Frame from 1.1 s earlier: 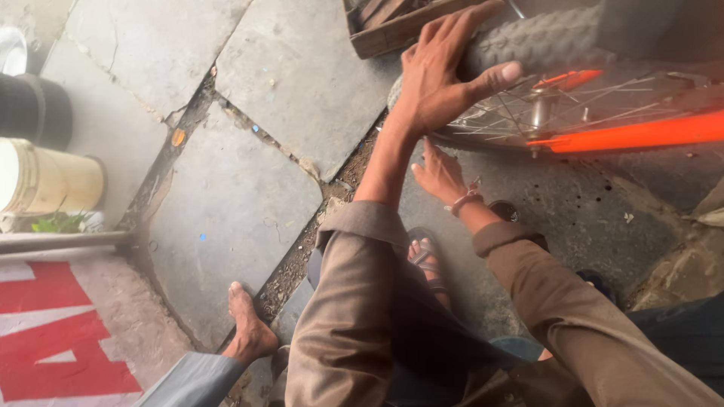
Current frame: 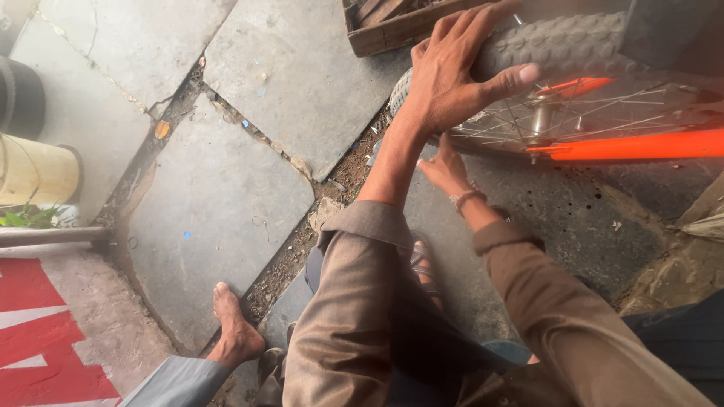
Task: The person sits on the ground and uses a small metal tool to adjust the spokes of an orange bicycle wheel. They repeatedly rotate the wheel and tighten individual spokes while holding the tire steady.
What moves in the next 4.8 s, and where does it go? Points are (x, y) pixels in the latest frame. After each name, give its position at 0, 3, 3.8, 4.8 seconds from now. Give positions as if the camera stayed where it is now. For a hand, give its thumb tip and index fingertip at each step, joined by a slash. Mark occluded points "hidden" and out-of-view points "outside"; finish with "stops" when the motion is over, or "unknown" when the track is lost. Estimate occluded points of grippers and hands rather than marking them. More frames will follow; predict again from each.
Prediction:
small metal spoke tool: hidden (475, 186) (418, 154) (423, 149)
bicycle wheel with knobby tire: (554, 88) (558, 104) (558, 99) (556, 98)
left hand: (534, 84)/(511, 7) (507, 77)/(483, 26) (514, 89)/(497, 17) (513, 86)/(495, 20)
right hand: (419, 160)/(451, 124) (477, 203)/(477, 176) (412, 163)/(424, 134) (409, 169)/(422, 136)

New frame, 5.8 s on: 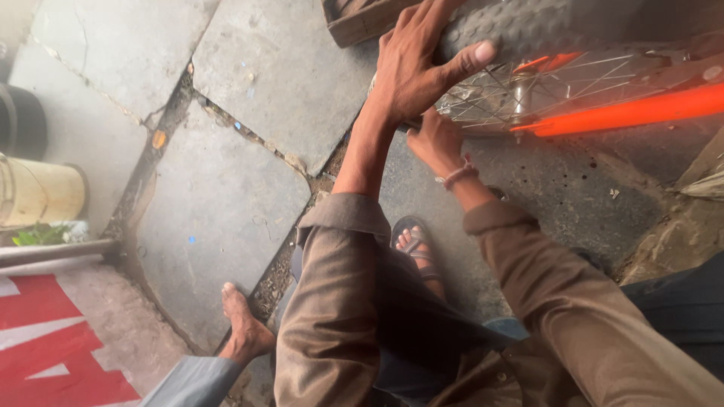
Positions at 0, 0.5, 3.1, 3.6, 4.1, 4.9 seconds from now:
small metal spoke tool: (412, 124) (406, 126) hidden hidden (427, 124) (406, 139)
right hand: (412, 134)/(425, 117) (398, 136)/(410, 111) (517, 202)/(494, 192) (519, 202)/(502, 182) (420, 161)/(422, 118) (397, 155)/(408, 114)

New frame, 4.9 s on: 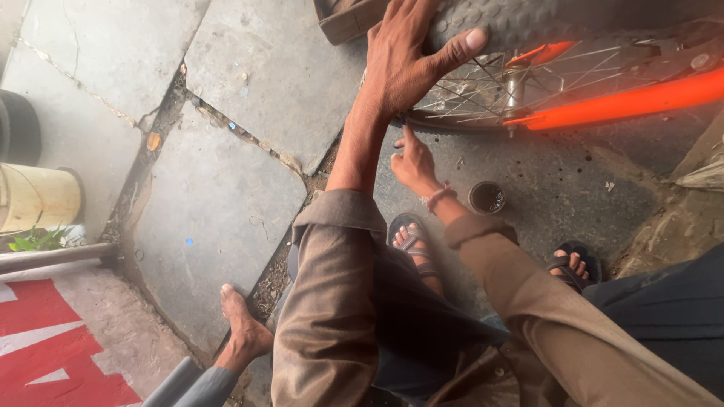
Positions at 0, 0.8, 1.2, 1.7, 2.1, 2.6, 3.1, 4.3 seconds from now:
small metal spoke tool: (402, 136) (408, 128) (409, 124) (416, 120) hidden hidden hidden (427, 120)
right hand: (393, 152)/(402, 111) (386, 150)/(404, 116) (393, 142)/(401, 112) (420, 153)/(416, 116) (413, 138)/(423, 103) (408, 140)/(423, 112) (395, 152)/(414, 120) (410, 152)/(425, 119)

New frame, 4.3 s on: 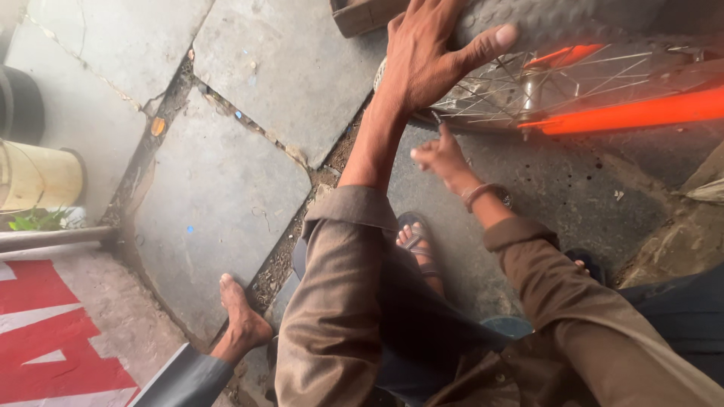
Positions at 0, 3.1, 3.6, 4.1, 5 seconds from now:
small metal spoke tool: (437, 119) hidden (507, 198) (432, 119) (438, 125)
right hand: (417, 150)/(435, 118) (503, 216)/(491, 197) (514, 210)/(515, 189) (421, 146)/(429, 106) (431, 153)/(442, 115)

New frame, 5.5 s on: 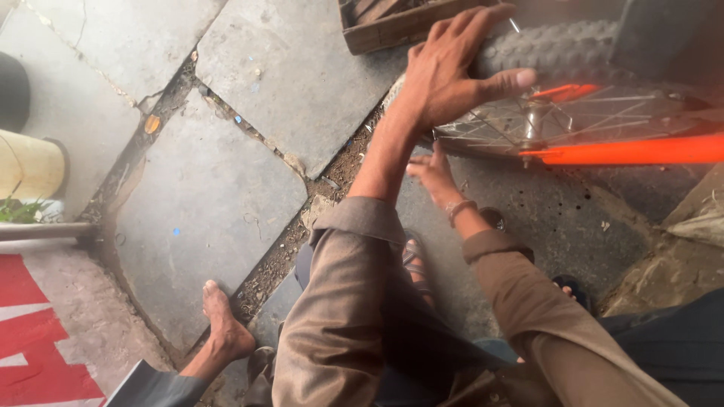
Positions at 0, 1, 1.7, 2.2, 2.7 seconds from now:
small metal spoke tool: (434, 137) hidden (410, 160) (425, 160) hidden
right hand: (408, 162)/(429, 132) (418, 164)/(432, 128) (396, 162)/(415, 131) (413, 172)/(433, 142) (419, 134)/(420, 126)

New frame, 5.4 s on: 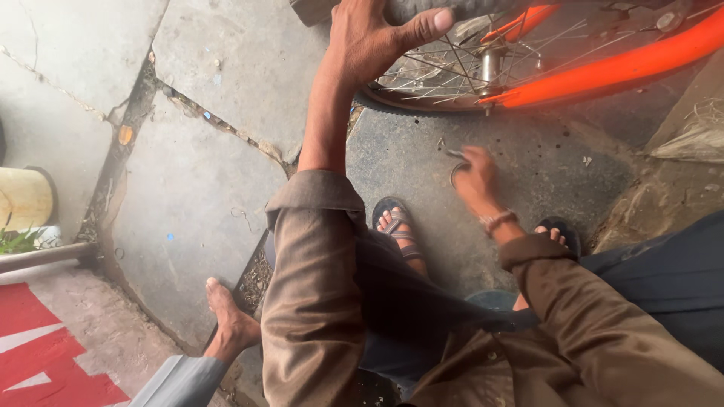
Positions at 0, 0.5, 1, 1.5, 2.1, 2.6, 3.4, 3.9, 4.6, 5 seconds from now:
small metal spoke tool: (455, 154) (380, 104) (373, 116) (386, 102) (390, 102) (383, 116) (388, 94) (381, 97) (372, 103) (367, 106)
right hand: (459, 170)/(457, 152) (361, 128)/(367, 90) (371, 140)/(380, 100) (369, 121)/(388, 94) (374, 120)/(386, 95) (366, 132)/(382, 90) (367, 121)/(381, 90) (370, 131)/(387, 86) (366, 142)/(381, 91) (358, 140)/(373, 97)

